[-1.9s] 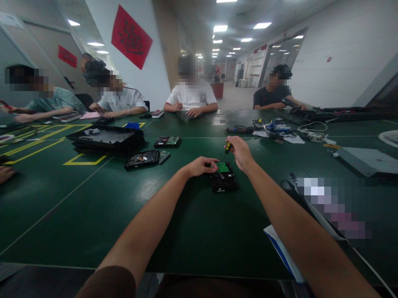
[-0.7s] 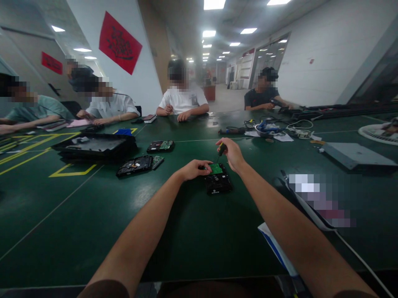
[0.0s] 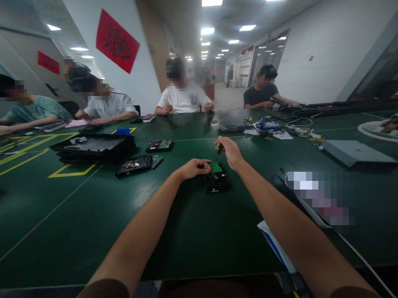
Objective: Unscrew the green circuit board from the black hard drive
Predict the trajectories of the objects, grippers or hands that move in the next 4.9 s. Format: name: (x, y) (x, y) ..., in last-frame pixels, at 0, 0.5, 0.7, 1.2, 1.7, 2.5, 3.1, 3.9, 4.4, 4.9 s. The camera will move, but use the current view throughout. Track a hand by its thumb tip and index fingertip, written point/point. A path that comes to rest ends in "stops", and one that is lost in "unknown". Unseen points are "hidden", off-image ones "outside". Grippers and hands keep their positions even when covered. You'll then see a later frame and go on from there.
right hand: (220, 136)/(217, 142) (219, 137)/(218, 144) (221, 136)/(214, 144) (220, 137)/(218, 143) (220, 137)/(217, 142) (217, 138)/(216, 140) (222, 133)/(218, 141) (217, 137)/(215, 142) (218, 143)/(219, 143) (215, 146)/(217, 132)

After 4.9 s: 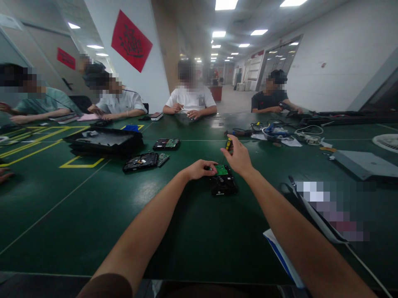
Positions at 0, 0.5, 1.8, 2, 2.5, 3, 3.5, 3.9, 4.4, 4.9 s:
yellow and black screwdriver: (228, 150) (229, 151) (240, 165) (241, 164) (244, 163) (245, 163) (243, 164) (242, 165) hidden hidden
left hand: (216, 174)/(217, 173) (216, 174)/(217, 173) (216, 174)/(218, 170) (216, 174)/(219, 170) (204, 159)/(204, 157) (213, 170)/(212, 160) (214, 176)/(215, 164) (217, 175)/(217, 165) (214, 175)/(213, 169) (211, 172)/(209, 168)
right hand: (223, 149)/(226, 135) (225, 150)/(226, 135) (234, 160)/(234, 160) (234, 160)/(234, 161) (236, 159)/(235, 160) (238, 162)/(235, 160) (235, 163)/(233, 162) (234, 163)/(234, 163) (237, 163)/(237, 163) (221, 164)/(221, 165)

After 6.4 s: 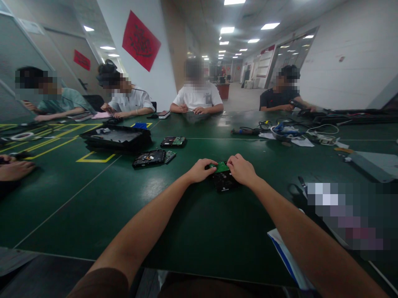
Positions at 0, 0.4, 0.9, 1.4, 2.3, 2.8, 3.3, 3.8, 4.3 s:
left hand: (215, 169)/(219, 164) (215, 169)/(219, 165) (215, 169)/(219, 165) (215, 169)/(218, 165) (215, 169)/(218, 165) (216, 169)/(218, 165) (216, 168)/(219, 164) (223, 170)/(211, 158) (242, 190)/(219, 164)
right hand: (228, 163)/(229, 164) (222, 167)/(223, 167) (220, 168)/(220, 167) (220, 168)/(222, 168) (220, 168)/(220, 168) (220, 168)/(220, 168) (228, 163)/(227, 163) (232, 162)/(226, 156) (230, 164)/(225, 161)

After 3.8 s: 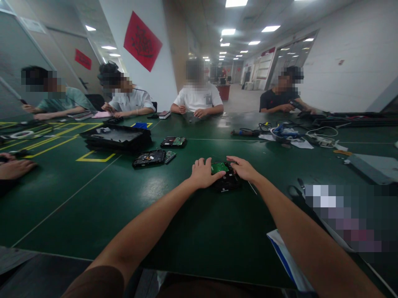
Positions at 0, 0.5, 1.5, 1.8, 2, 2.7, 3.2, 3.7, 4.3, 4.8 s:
black hard drive with green circuit board: (225, 176) (224, 177) (218, 177) (218, 178) (217, 178) (215, 172) stops
yellow and black screwdriver: (249, 182) (248, 183) (250, 184) (250, 184) (251, 184) (250, 186) (245, 173) (237, 157) (232, 151) (235, 159)
left hand: (224, 171)/(211, 159) (242, 191)/(219, 165) (204, 188)/(218, 165) (218, 193)/(215, 163) (213, 191)/(211, 164) (222, 183)/(215, 170) (219, 184)/(217, 168) (222, 193)/(217, 168) (221, 186)/(219, 168) (219, 183)/(220, 168)
right hand: (232, 163)/(226, 157) (230, 165)/(225, 162) (227, 165)/(227, 168) (228, 166)/(228, 170) (228, 166)/(231, 172) (224, 168)/(225, 169) (235, 155)/(235, 151) (234, 153)/(235, 142) (228, 150)/(230, 138) (233, 160)/(237, 142)

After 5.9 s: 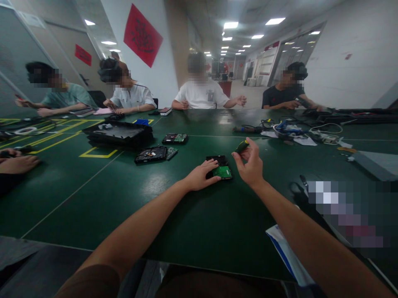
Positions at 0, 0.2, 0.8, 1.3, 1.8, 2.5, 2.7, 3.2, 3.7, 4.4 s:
yellow and black screwdriver: (239, 151) (233, 154) (233, 154) (233, 154) (229, 154) (228, 149) (228, 150) (225, 149) (228, 150) (230, 151)
right hand: (237, 154)/(248, 138) (231, 157)/(240, 141) (230, 159)/(241, 141) (229, 159)/(239, 142) (229, 158)/(235, 141) (229, 149)/(229, 139) (226, 148)/(226, 142) (223, 146)/(224, 138) (229, 152)/(232, 140) (230, 153)/(233, 139)

